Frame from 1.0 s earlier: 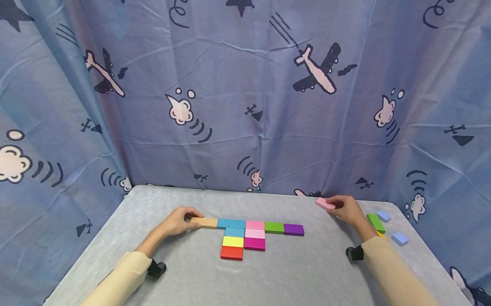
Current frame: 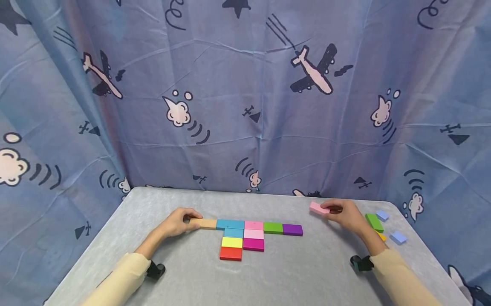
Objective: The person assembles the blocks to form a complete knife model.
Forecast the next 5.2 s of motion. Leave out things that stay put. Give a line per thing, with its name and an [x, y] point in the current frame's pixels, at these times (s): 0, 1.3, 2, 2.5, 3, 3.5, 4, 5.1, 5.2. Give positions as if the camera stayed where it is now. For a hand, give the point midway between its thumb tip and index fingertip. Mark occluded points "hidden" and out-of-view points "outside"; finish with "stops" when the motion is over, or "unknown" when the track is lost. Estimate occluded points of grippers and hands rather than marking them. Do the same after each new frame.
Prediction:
light pink rectangular block: [320, 209] [276, 246] [256, 258] [253, 256] stops
left hand: [210, 222] [209, 222] [209, 222] [209, 222] [209, 222] [209, 222] [210, 222] [215, 219] [220, 224]
right hand: [329, 211] [285, 248] [267, 259] [265, 258] [265, 258] [269, 255] [275, 249] [284, 241] [292, 238]

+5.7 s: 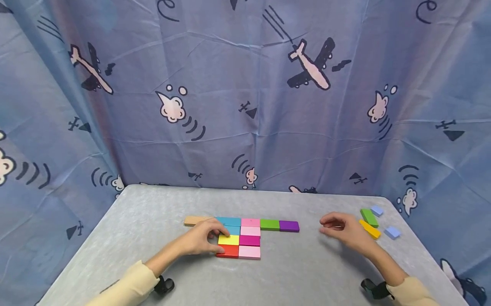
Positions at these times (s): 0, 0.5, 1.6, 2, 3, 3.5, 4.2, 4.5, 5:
orange-yellow rectangular block: [370, 229] [370, 229] [362, 227] [331, 227] [276, 233] [271, 234] stops
right hand: [327, 225] [363, 226] [367, 229] [339, 228] [285, 234] [280, 235] [285, 235] [285, 235] [306, 222]

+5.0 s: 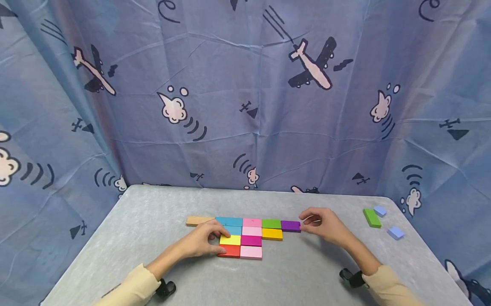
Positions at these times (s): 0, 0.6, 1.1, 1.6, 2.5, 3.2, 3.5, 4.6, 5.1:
green rectangular block: [372, 218] [372, 218] [373, 218] [368, 218] [343, 221] [310, 240] [290, 245] [277, 245] [277, 244]
right hand: [308, 223] [370, 214] [375, 216] [376, 218] [348, 219] [317, 239] [297, 245] [285, 246] [294, 245]

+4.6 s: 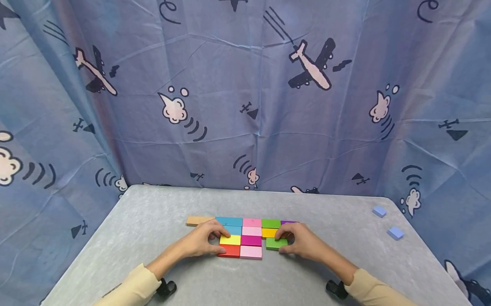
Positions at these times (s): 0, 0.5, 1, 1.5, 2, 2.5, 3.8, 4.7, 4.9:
small light blue square block: [395, 233] [395, 233] [395, 233] [395, 233] [395, 233] [395, 233] [396, 232] [376, 232] [359, 232]
right hand: [285, 246] [294, 245] [292, 245] [291, 245] [302, 242] [358, 229] [398, 229] [379, 230] [363, 230]

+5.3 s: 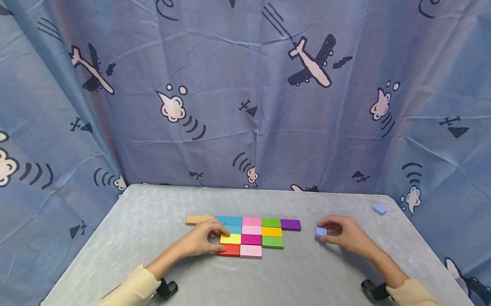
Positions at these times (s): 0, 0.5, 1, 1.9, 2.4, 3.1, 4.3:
small light blue square block: [321, 233] [297, 234] [289, 234] stops
right hand: [326, 231] [302, 235] [296, 235] [300, 237] [298, 235] [298, 235] [363, 219]

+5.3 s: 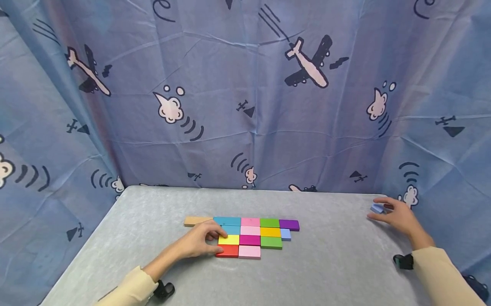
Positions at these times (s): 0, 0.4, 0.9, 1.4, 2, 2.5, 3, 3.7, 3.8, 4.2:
small light blue square block: [377, 208] [376, 208] [374, 210] [361, 209] [325, 222] [292, 238] [272, 250] [265, 252] stops
right hand: [378, 208] [380, 209] [378, 210] [366, 209] [331, 222] [299, 240] [279, 252] [273, 254] [273, 255] [278, 254]

